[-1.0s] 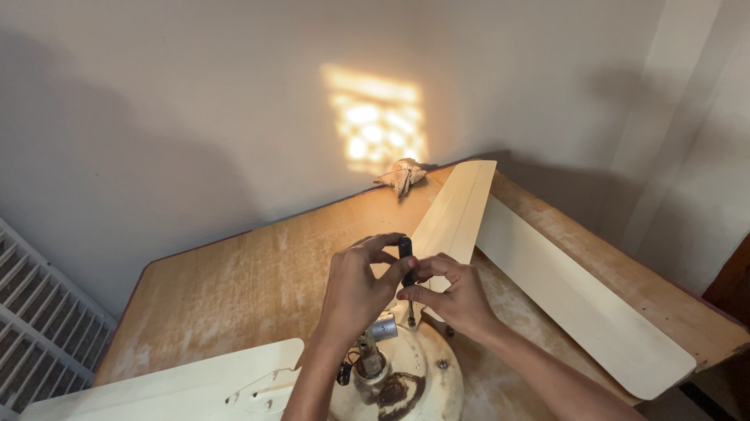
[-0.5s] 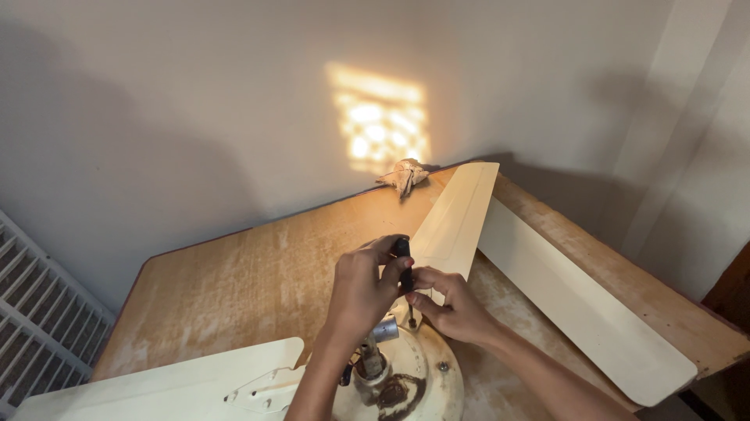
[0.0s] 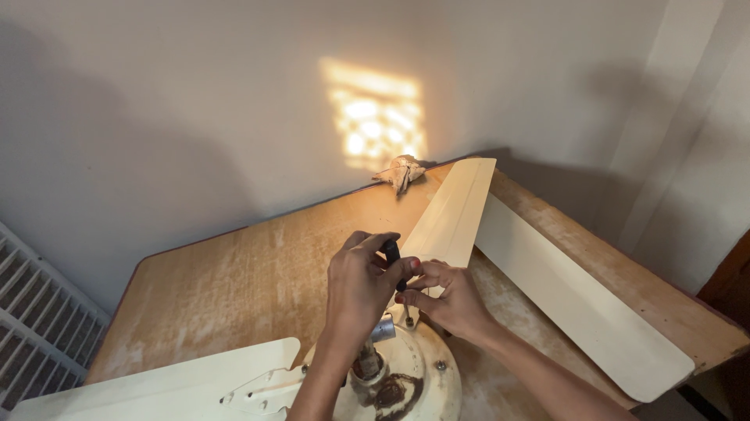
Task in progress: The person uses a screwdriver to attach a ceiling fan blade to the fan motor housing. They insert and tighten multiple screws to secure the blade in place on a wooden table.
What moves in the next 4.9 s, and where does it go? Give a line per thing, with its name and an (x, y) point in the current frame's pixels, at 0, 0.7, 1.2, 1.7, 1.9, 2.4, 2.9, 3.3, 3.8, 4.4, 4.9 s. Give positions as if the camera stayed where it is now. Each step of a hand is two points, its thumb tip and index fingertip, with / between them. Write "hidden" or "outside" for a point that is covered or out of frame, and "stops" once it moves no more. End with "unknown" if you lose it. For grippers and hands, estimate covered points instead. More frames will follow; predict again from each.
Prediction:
left hand: (409, 263)/(394, 236) (403, 263)/(393, 229) (397, 258)/(398, 239) (409, 268)/(398, 252) (404, 262)/(395, 242) (415, 265)/(393, 247) (392, 262)/(390, 218) (412, 259)/(393, 242) (401, 256)/(390, 221) (402, 257)/(397, 239) (413, 264)/(401, 257)
right hand: (401, 299)/(397, 276) (399, 295)/(400, 275) (406, 283)/(400, 260) (400, 292)/(413, 279) (403, 289)/(396, 268) (397, 300)/(407, 280) (399, 293)/(398, 276) (395, 297)/(408, 280) (402, 292)/(403, 275) (398, 291)/(393, 284) (397, 306)/(401, 285)

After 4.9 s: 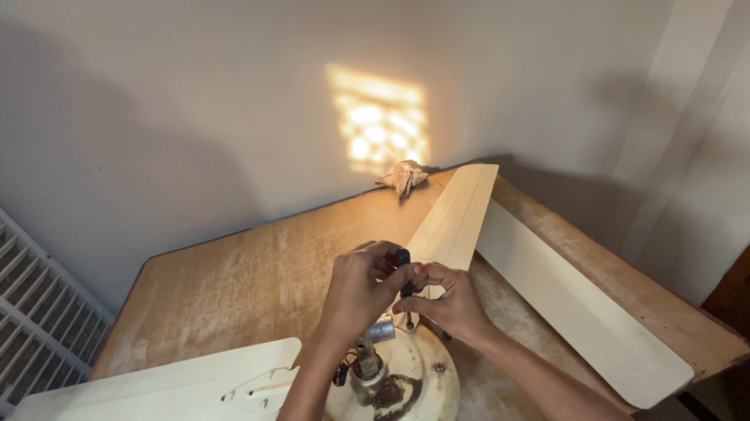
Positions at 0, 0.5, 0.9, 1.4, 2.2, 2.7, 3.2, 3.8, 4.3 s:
left hand: (416, 267)/(404, 260) (410, 261)/(404, 249) (411, 261)/(403, 254) (410, 264)/(408, 239) (396, 269)/(403, 247) (406, 267)/(396, 248) (403, 269)/(405, 240) (402, 269)/(408, 237) (405, 261)/(402, 236)
right hand: (399, 308)/(404, 288) (404, 294)/(396, 278) (401, 298)/(397, 283) (398, 303)/(395, 292) (401, 298)/(396, 285) (398, 303)/(392, 285) (396, 299)/(390, 288) (396, 304)/(392, 291) (399, 295)/(389, 290)

